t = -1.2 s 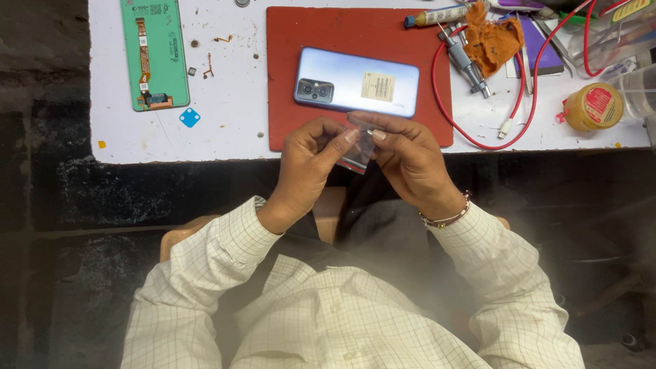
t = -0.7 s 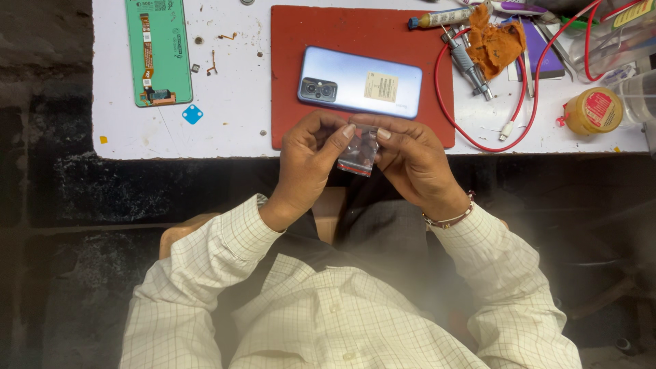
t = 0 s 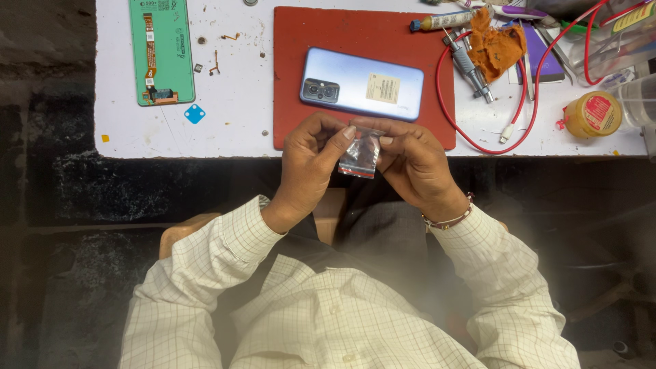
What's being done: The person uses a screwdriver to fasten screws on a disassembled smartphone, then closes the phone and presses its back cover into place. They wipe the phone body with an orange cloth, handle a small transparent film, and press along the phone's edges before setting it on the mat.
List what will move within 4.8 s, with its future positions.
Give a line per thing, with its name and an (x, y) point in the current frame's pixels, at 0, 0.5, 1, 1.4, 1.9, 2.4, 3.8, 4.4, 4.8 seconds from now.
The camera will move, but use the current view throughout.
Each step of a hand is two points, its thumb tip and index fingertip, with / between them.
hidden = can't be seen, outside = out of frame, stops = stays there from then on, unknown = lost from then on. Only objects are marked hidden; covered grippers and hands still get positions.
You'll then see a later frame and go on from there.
light blue smartphone: (362, 85) (362, 85) (362, 85) (362, 85) (362, 85) (362, 85) (358, 92) (387, 30) (391, 35)
small clear zip bag with red stripe: (360, 153) (360, 153) (351, 143) (368, 140) (325, 105) (181, 41) stops
left hand: (350, 132)/(350, 136) (349, 130)/(351, 136) (341, 122)/(345, 126) (360, 139)/(360, 128) (311, 100)/(310, 86) (137, 23)/(124, 9) (333, 128)/(315, 64) (317, 93)/(290, 37) (315, 87)/(291, 41)
right hand: (386, 140)/(357, 125) (386, 139)/(358, 124) (387, 136)/(360, 121) (392, 122)/(387, 122) (392, 120)/(387, 114) (406, 111)/(403, 100) (371, 129)/(377, 70) (400, 47)/(377, 2) (436, 18)/(374, 4)

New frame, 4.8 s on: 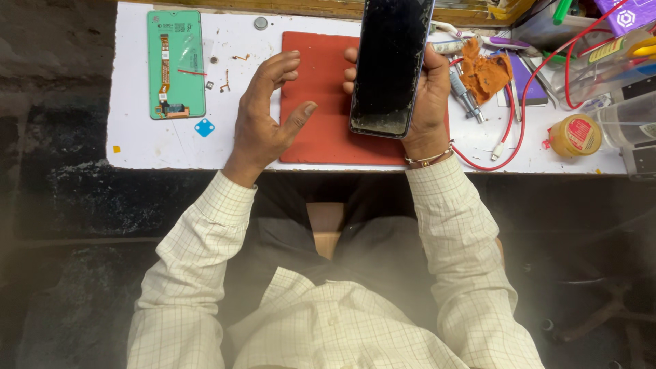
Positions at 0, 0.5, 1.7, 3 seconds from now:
light blue smartphone: (390, 59) (392, 59) (412, 56) (324, 96)
left hand: (317, 105)/(297, 63) (316, 106)/(296, 64) (335, 134)/(320, 124) (299, 97)/(300, 84)
right hand: (430, 46)/(374, 32) (437, 45)/(376, 30) (457, 47)/(396, 22) (320, 134)/(330, 68)

